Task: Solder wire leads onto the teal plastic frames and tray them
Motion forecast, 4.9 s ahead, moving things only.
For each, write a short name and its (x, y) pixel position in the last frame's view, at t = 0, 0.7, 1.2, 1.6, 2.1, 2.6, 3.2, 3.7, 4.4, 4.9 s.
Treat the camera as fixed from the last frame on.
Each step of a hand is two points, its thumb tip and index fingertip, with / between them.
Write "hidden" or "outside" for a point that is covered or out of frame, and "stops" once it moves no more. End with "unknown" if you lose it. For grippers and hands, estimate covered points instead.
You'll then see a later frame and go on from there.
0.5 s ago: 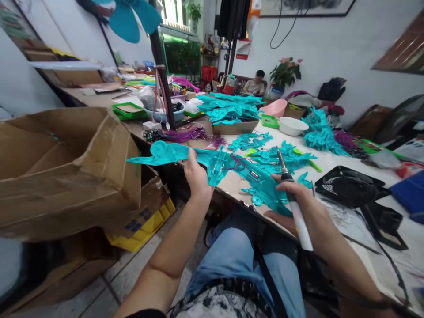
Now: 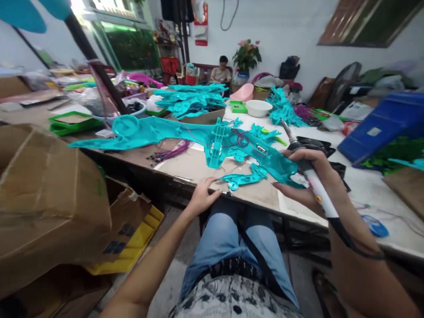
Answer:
large teal plastic bow frame: (218, 141) (268, 217) (251, 256) (248, 238) stops
white-handled soldering iron: (313, 179) (392, 271) (335, 283) (373, 212) (279, 179) (268, 181) stops
left hand: (220, 190)/(218, 179) (225, 240)/(230, 234) (227, 256)/(232, 245) (239, 188)/(236, 173) (230, 185)/(229, 174) (235, 162)/(221, 146) (235, 151)/(222, 140) (208, 148)/(206, 143) (162, 138)/(160, 141) (170, 100)/(169, 105)
right hand: (276, 181)/(290, 159) (340, 261)/(346, 238) (315, 274)/(310, 261) (347, 196)/(342, 193) (265, 172)/(265, 168) (255, 177)/(258, 168) (256, 175)/(257, 167) (258, 176)/(259, 168) (258, 178)/(259, 171) (258, 178)/(258, 171)

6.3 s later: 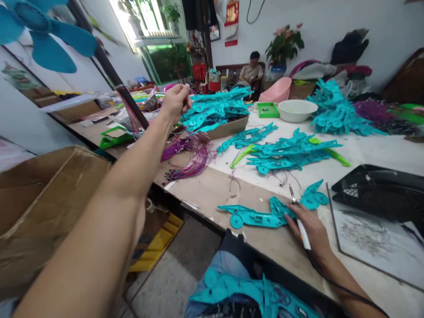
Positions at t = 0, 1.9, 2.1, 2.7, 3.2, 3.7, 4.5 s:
white-handled soldering iron: (301, 227) (411, 286) outside (320, 188) (411, 299) outside (383, 310)
thin red and blue wire lead: (187, 128) (327, 222) (296, 216) (283, 182) (271, 188) (261, 190) (268, 194)
left hand: (200, 97)/(196, 105) (266, 152)/(283, 149) (257, 210)/(251, 206) (259, 203)/(258, 205) (248, 201)/(247, 202) (242, 205)/(242, 206) (254, 213)/(252, 214)
right hand: (283, 214)/(284, 205) (329, 245)/(350, 224) (362, 245)/(378, 228) (306, 179)/(300, 173) (367, 251)/(364, 245) (406, 266)/(397, 262) (341, 261)/(333, 255)

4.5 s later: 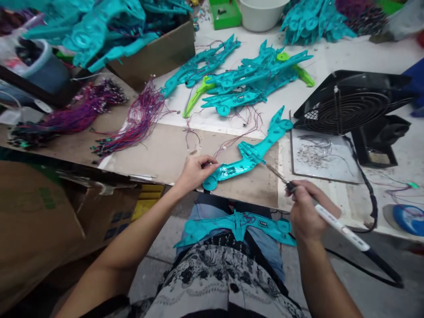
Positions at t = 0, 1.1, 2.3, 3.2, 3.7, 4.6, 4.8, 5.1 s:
white-handled soldering iron: (325, 215) (271, 210) (280, 209) (298, 210) (297, 214) (287, 213) stops
left hand: (219, 166)/(218, 167) (224, 172)/(222, 175) (223, 171)/(222, 174) (211, 174)/(215, 175) (221, 167)/(229, 158) (233, 172)/(233, 173) stops
right hand: (297, 187)/(292, 182) (247, 190)/(242, 186) (254, 188)/(251, 184) (273, 188)/(270, 184) (269, 189)/(265, 185) (261, 191)/(257, 189) stops

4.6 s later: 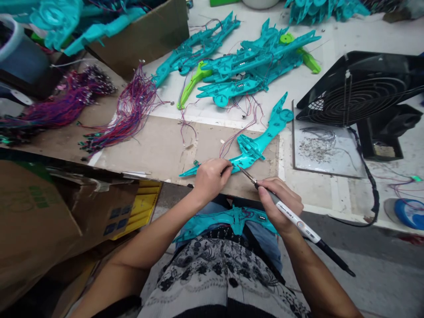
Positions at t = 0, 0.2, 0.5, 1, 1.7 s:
white-handled soldering iron: (286, 210) (287, 210) (285, 211) (291, 215) (298, 204)
right hand: (260, 188)/(256, 185) (260, 188)/(256, 185) (258, 189)/(254, 186) (263, 190)/(259, 186) (271, 180)/(269, 174)

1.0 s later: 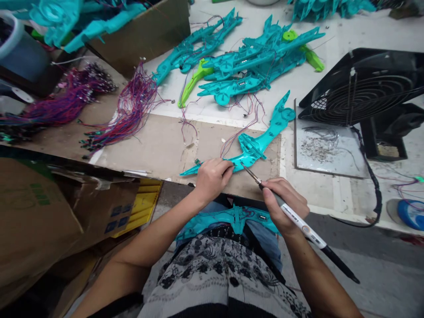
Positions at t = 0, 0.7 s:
white-handled soldering iron: (293, 216) (300, 204)
right hand: (264, 190)/(260, 185) (272, 180)/(270, 174)

